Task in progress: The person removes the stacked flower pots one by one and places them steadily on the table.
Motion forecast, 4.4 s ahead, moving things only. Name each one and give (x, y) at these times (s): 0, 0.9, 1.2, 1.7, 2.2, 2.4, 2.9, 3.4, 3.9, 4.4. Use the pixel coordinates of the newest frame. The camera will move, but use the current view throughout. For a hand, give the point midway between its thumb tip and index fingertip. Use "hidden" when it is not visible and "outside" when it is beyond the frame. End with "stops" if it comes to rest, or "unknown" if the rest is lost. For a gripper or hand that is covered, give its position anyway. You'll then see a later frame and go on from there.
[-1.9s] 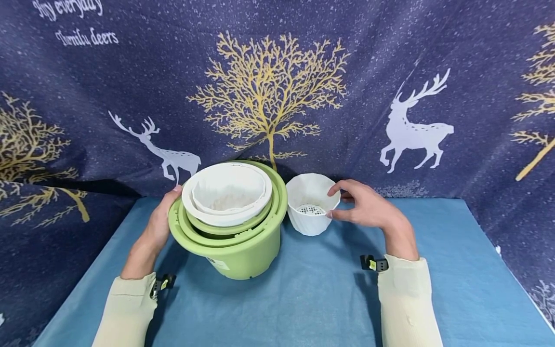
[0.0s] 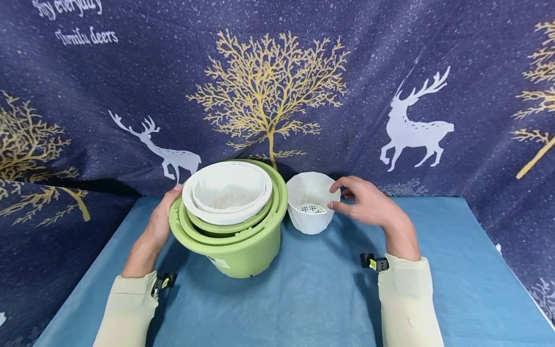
right hand: (329, 200) (330, 197) (330, 197) (329, 196) (328, 197) (327, 197) (326, 198) (323, 199) (319, 200) (316, 198)

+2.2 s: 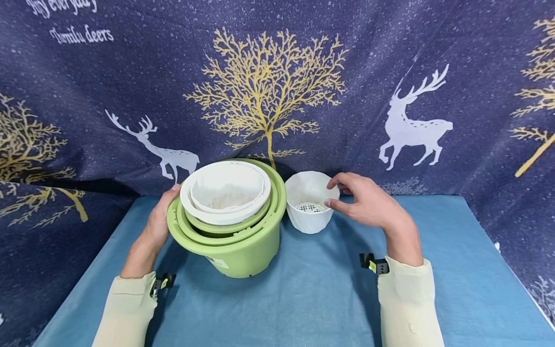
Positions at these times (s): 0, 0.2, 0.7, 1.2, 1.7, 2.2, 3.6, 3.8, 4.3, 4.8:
right hand: (326, 197) (326, 197) (325, 197) (322, 198) (318, 199) (315, 198) (307, 204) (307, 204) (307, 206) (305, 209)

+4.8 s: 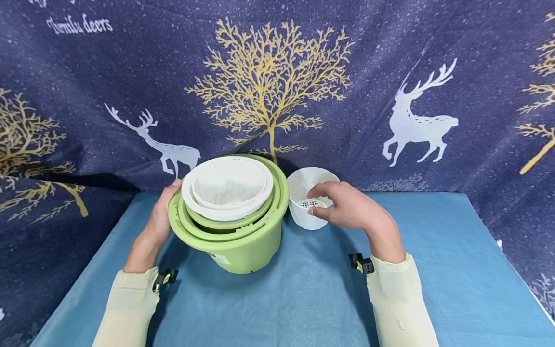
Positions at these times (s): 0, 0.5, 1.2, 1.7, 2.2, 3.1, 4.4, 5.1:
right hand: (308, 206) (307, 206) (308, 206) (306, 200) (305, 195) (302, 188) (291, 184) (282, 183)

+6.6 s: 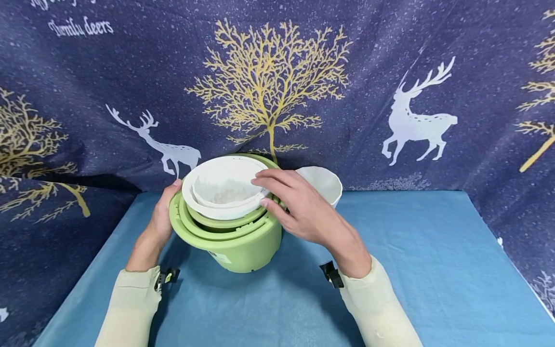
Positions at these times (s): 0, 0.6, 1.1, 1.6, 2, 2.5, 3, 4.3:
larger white faceted flower pot: (229, 183) (230, 184) (230, 183) (230, 182) (229, 175) (228, 174) (230, 168) (257, 148)
right hand: (255, 193) (253, 199) (254, 201) (253, 201) (252, 197) (250, 194) (254, 190) (286, 176)

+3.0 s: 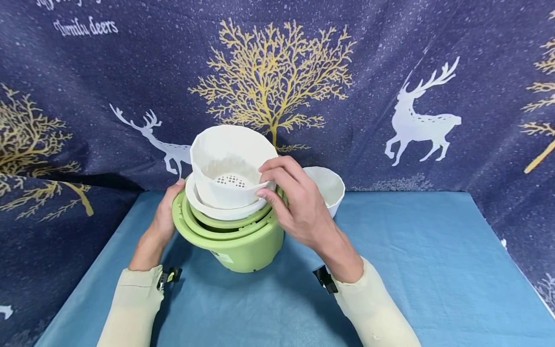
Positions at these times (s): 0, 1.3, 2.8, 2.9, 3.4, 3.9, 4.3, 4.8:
larger white faceted flower pot: (233, 168) (261, 148) (317, 134) (322, 134) (342, 132) (360, 131) (373, 134) (384, 142)
right hand: (258, 189) (290, 176) (341, 162) (345, 161) (364, 161) (381, 162) (393, 165) (404, 172)

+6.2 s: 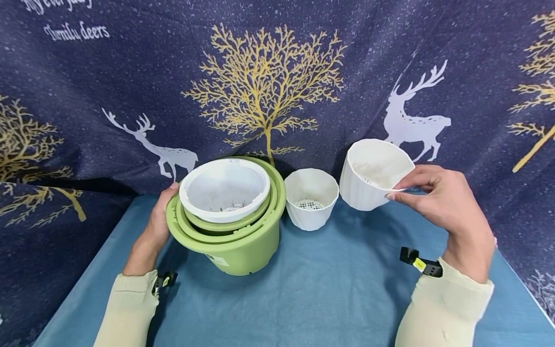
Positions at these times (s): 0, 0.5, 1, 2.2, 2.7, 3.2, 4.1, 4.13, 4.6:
larger white faceted flower pot: (376, 174) (372, 183) (372, 188) (371, 197) stops
right hand: (392, 192) (388, 199) (389, 202) (386, 207) (386, 209) (386, 194) (365, 177) (364, 177) (352, 174)

